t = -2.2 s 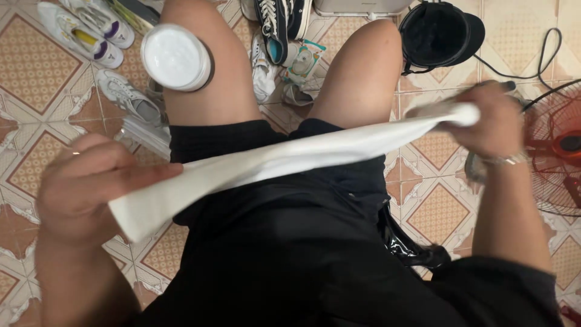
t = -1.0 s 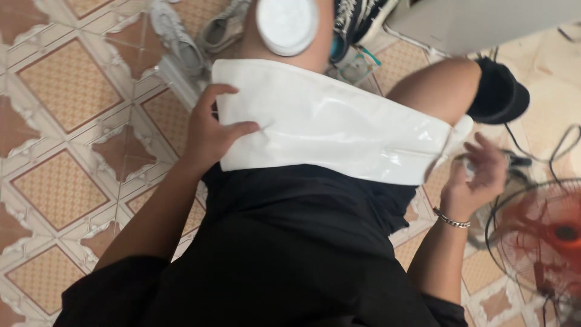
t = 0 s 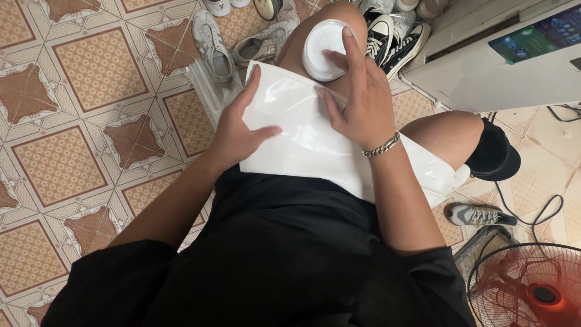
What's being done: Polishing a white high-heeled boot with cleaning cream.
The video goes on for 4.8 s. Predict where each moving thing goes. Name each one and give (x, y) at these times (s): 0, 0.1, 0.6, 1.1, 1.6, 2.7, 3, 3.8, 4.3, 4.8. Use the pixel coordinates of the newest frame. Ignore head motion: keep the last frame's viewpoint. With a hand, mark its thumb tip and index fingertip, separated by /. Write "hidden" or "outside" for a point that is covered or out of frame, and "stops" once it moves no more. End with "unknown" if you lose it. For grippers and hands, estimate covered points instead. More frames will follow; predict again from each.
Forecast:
white high-heeled tall boot: (338, 145) (338, 144) (347, 141) (346, 140) (344, 144) (347, 148) stops
left hand: (279, 128)/(256, 67) (274, 118)/(257, 67) (270, 119)/(256, 66) (269, 123)/(255, 70) (267, 126)/(248, 71) stops
right hand: (321, 89)/(354, 35) (325, 90)/(356, 33) (284, 129)/(285, 94) (265, 131)/(275, 91) (256, 126)/(270, 82) (255, 138)/(255, 92) (261, 126)/(276, 82) (278, 145)/(280, 116) (284, 135)/(299, 102) (285, 145)/(294, 114)

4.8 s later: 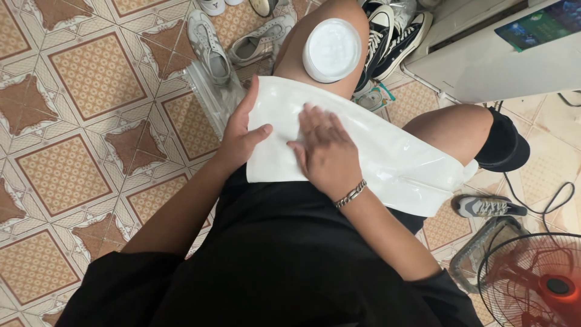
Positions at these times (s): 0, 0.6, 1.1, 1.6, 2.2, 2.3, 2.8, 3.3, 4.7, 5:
right hand: (288, 146)/(297, 115) (287, 132)/(299, 99) (285, 128)/(297, 95) (329, 105)/(350, 78) (323, 125)/(347, 93) (310, 153)/(317, 125) (340, 150)/(346, 125) (324, 146)/(333, 113) (333, 144)/(343, 112) (328, 155)/(339, 123)

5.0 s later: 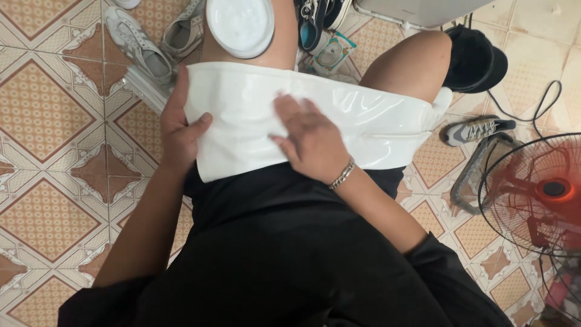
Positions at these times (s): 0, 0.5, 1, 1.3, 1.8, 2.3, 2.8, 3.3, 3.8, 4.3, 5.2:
white high-heeled tall boot: (309, 120) (308, 119) (311, 119) (308, 115) (297, 116) (295, 117) (305, 117) (313, 120) (306, 113) (311, 122) (309, 114)
right hand: (276, 136)/(277, 98) (288, 131)/(298, 97) (298, 127)/(299, 97) (277, 155)/(260, 134) (256, 175)/(243, 162) (254, 180)/(241, 167) (263, 190)/(241, 176) (243, 156)/(224, 118) (309, 157)/(302, 124) (287, 176)/(267, 149) (316, 155)/(305, 131)

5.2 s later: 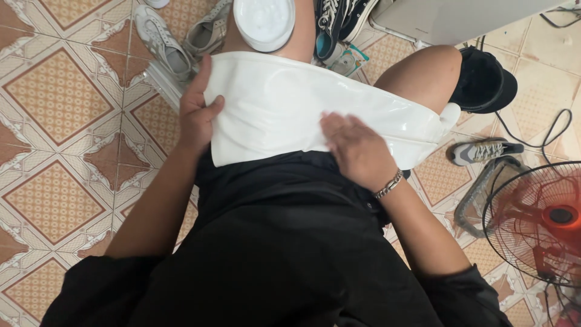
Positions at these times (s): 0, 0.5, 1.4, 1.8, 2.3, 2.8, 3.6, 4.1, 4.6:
right hand: (325, 147)/(317, 124) (338, 165)/(330, 143) (325, 150)/(336, 109) (313, 141)/(301, 114) (347, 134)/(324, 114) (279, 145)/(257, 123) (246, 149)/(223, 123) (277, 134)/(259, 104) (262, 160)/(238, 139)

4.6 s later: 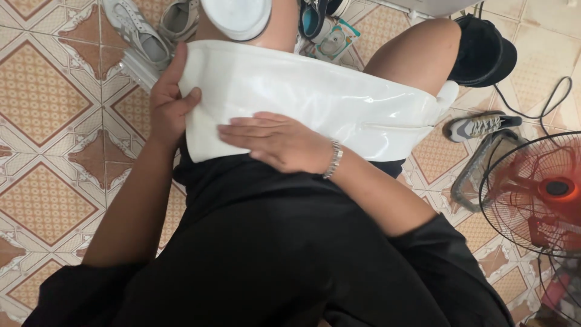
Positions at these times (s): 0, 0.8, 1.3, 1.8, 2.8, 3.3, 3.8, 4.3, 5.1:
left hand: (202, 91)/(184, 46) (202, 96)/(186, 49) (207, 92)/(192, 42) (219, 93)/(211, 41) (213, 90)/(204, 40) (220, 90)/(206, 40) (217, 91)/(204, 41) (213, 90)/(203, 42) (220, 90)/(205, 42)
right hand: (250, 156)/(222, 136) (235, 70)/outside (361, 120)/(386, 88) (410, 139)/(423, 117) (382, 126)/(406, 94) (413, 137)/(402, 121) (433, 109)/(441, 102) (372, 149)/(388, 116) (399, 175)/(389, 153)

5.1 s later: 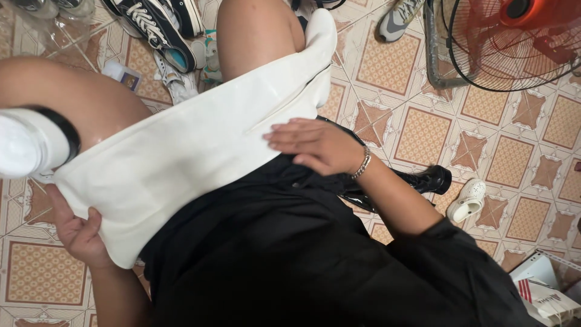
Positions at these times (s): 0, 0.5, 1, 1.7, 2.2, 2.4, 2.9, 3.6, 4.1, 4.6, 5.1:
white high-heeled tall boot: (202, 145) (199, 143) (198, 142) (204, 140) (203, 143) (213, 142) (190, 144) (195, 138) (200, 141) stops
left hand: (99, 208)/(59, 181) (98, 208)/(57, 177) (99, 206)/(59, 176) (103, 204)/(61, 182) (102, 205)/(64, 182) (113, 201)/(74, 177) (92, 206)/(55, 173) (95, 198)/(56, 170) (100, 200)/(64, 174) (101, 200)/(69, 171) (100, 198)/(70, 167)
right hand: (293, 160)/(271, 145) (275, 166)/(259, 141) (317, 111)/(303, 91) (97, 178)/(61, 141) (55, 194)/outside (113, 173)/(98, 137) (318, 115)/(320, 92) (317, 94)/(314, 73) (320, 126)/(305, 108) (312, 84)/(329, 69) (315, 103)/(330, 81)

